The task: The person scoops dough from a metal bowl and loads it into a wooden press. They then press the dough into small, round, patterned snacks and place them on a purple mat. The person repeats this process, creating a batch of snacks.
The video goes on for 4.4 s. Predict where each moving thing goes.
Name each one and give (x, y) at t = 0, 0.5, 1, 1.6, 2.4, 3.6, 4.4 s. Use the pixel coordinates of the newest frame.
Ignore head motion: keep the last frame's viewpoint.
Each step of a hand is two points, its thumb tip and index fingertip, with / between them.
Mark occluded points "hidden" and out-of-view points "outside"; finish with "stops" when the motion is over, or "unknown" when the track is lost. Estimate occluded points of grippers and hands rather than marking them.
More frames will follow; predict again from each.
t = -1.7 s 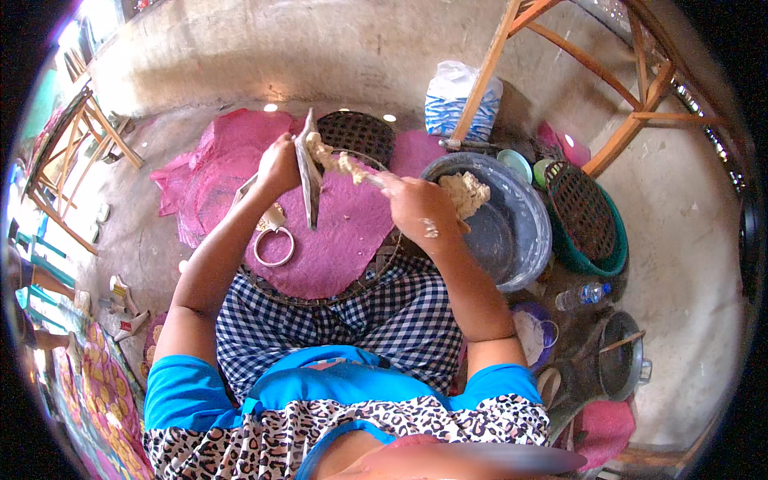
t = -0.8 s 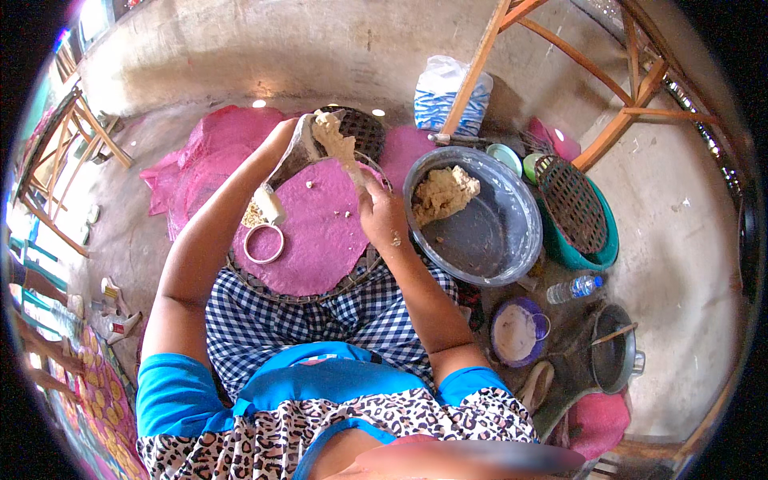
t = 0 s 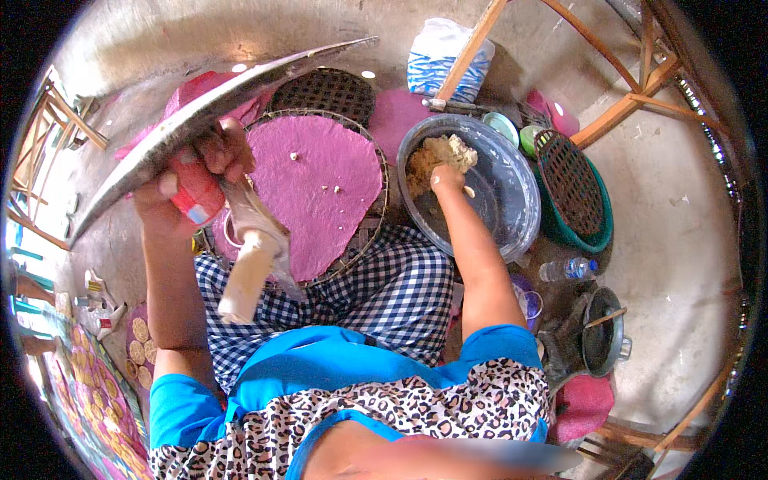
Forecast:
wooden press half with red can barrel: (186, 130) (205, 194) (184, 251) (180, 269) (212, 235) (255, 240) (258, 233)
wooden press half with white plunger: (258, 240) (344, 246) (335, 198) (332, 179) (271, 191) (298, 273) (264, 198)
left hand: (160, 197)/(210, 160) (244, 202)/(243, 161) (173, 243)/(178, 232) (179, 263)/(182, 248) (222, 246)/(209, 228) (238, 276)/(321, 276) (249, 255)/(268, 260)
right hand: (439, 173)/(440, 174) (341, 216)/(326, 204) (330, 190)/(330, 159) (313, 162)/(320, 133) (253, 157)/(263, 120) (224, 130)/(239, 58) (236, 153)/(253, 153)

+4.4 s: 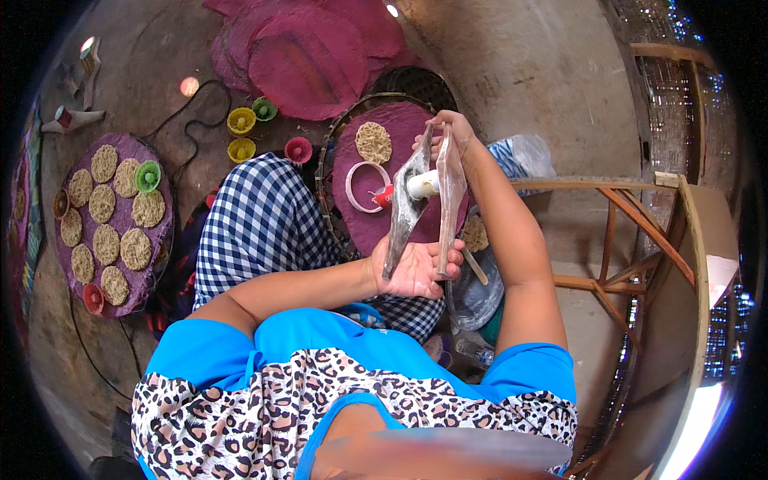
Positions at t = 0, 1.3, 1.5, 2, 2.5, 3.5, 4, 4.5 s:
wooden press half with red can barrel: (408, 194) (410, 182) (408, 202) (393, 172) (426, 195) (468, 249) (461, 247) (438, 249)
wooden press half with white plunger: (449, 182) (442, 178) (440, 202) (424, 155) (465, 193) (496, 277) (490, 273) (461, 264)
pink ring mold: (368, 186) (368, 186) (368, 186) (368, 186) (376, 196) (391, 213) (397, 221) (388, 218)
left hand: (417, 215)/(461, 245) (400, 201)/(442, 246) (402, 224)/(441, 274) (409, 204)/(427, 242) (426, 226)/(461, 281) (445, 269)/(460, 335) (440, 260)/(455, 333) (433, 265)/(461, 309)
right hand: (433, 115)/(426, 121) (448, 84)/(429, 105) (451, 97)/(426, 116) (429, 177)/(397, 159) unknown

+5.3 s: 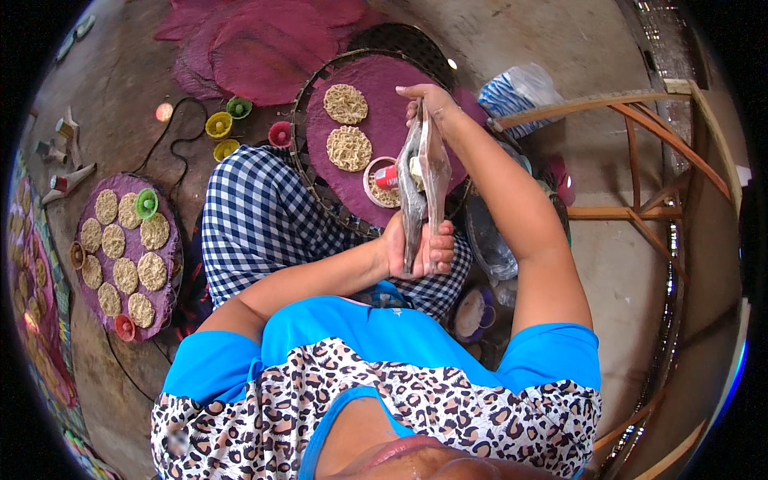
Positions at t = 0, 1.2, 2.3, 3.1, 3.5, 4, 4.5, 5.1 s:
wooden press half with red can barrel: (409, 178) (423, 164) (218, 81) (221, 77) (225, 73) (226, 71) (233, 72) (233, 73)
wooden press half with white plunger: (434, 170) (440, 156) (232, 68) (237, 64) (239, 60) (242, 58) (248, 59) (247, 60)
left hand: (434, 208)/(440, 230) (439, 219)/(422, 238) (261, 107)/(254, 134) (270, 107)/(259, 137) (271, 108)/(260, 136) (272, 109)/(262, 136) stops
right hand: (397, 92)/(412, 103) (446, 156)/(412, 154) (418, 205)/(425, 174) (400, 209)/(421, 176) (402, 207)/(419, 173) (402, 224)/(418, 189) (412, 233)/(423, 202) (397, 236)/(406, 207)

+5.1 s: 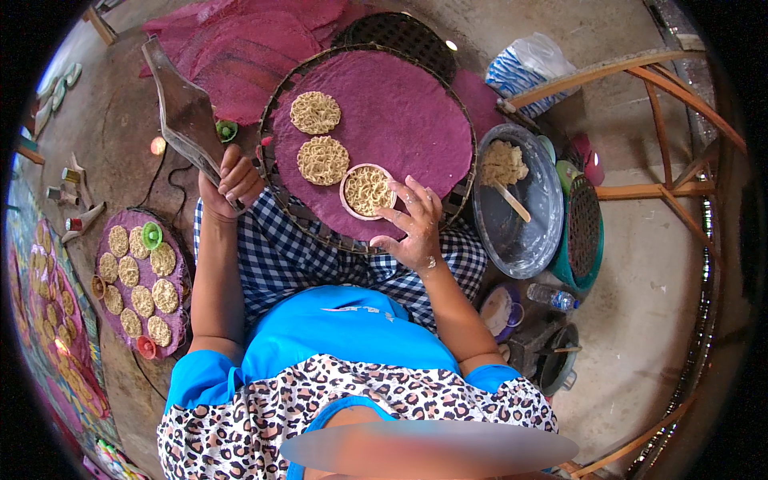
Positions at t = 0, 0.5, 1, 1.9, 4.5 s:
wooden press half with red can barrel: (178, 125) (175, 122) (178, 125) (210, 116) (518, 250)
wooden press half with white plunger: (187, 110) (186, 108) (188, 111) (228, 101) (522, 265)
pink ring mold: (368, 192) (368, 192) (375, 196) (418, 184) (380, 173)
left hand: (224, 147)/(220, 172) (223, 147)/(218, 174) (224, 149)/(220, 176) (240, 148)/(250, 188) unknown
right hand: (368, 245)/(381, 213) (369, 236)/(385, 198) (365, 226)/(412, 157) (411, 208)/(455, 153) (554, 237)/(538, 226)

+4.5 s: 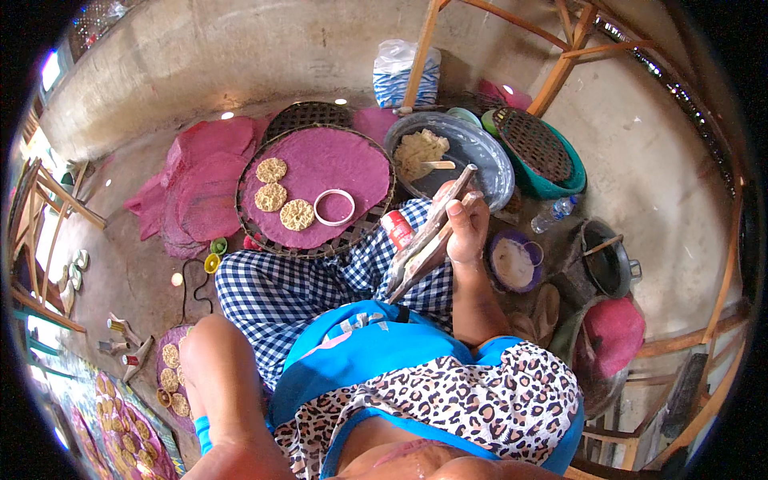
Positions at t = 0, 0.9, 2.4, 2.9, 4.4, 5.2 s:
wooden press half with red can barrel: (425, 238) (456, 248) (307, 204) (270, 152) (249, 113) (327, 207)
wooden press half with white plunger: (437, 250) (466, 265) (319, 164) (367, 147) (340, 155) (359, 142)
right hand: (453, 205)/(443, 199) (525, 227)/(509, 206) (338, 209)/(356, 197) (395, 153)/(372, 186) (375, 169)/(370, 156) (351, 149)/(343, 142)

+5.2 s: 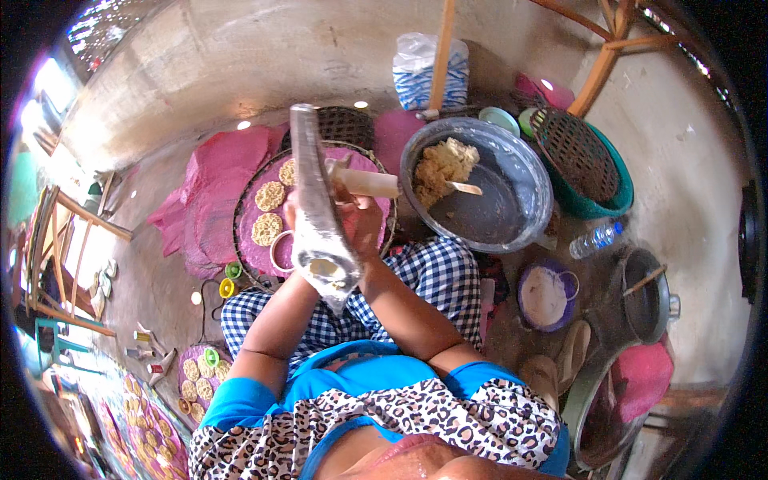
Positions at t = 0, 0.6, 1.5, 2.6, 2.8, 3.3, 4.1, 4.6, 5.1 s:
wooden press half with red can barrel: (322, 240) (190, 237) (108, 299) (122, 301) (118, 313) (123, 308) (119, 298) (120, 292) (118, 281)
wooden press half with white plunger: (348, 182) (287, 183) (175, 291) (189, 294) (182, 307) (181, 304) (180, 299) (179, 296) (177, 292)
flat pale spatula: (464, 187) (464, 187) (464, 187) (456, 180) (468, 172) (482, 142) (470, 163) (467, 170) (476, 147)
left hand: (347, 206)/(329, 189) (195, 223)/(205, 187) (115, 287)/(114, 278) (140, 291)/(134, 279) (130, 301)/(131, 289) (129, 296)/(128, 286) (131, 285)/(131, 276) (132, 282)/(130, 272) (129, 279)/(129, 267)
right hand: (341, 189)/(337, 182) (372, 192)/(374, 183) (449, 198)/(449, 197) (458, 184)/(459, 183) (471, 165)/(475, 170) (488, 141)/(489, 141) (466, 159)/(469, 156) (461, 167)/(464, 166) (481, 148)/(481, 145)

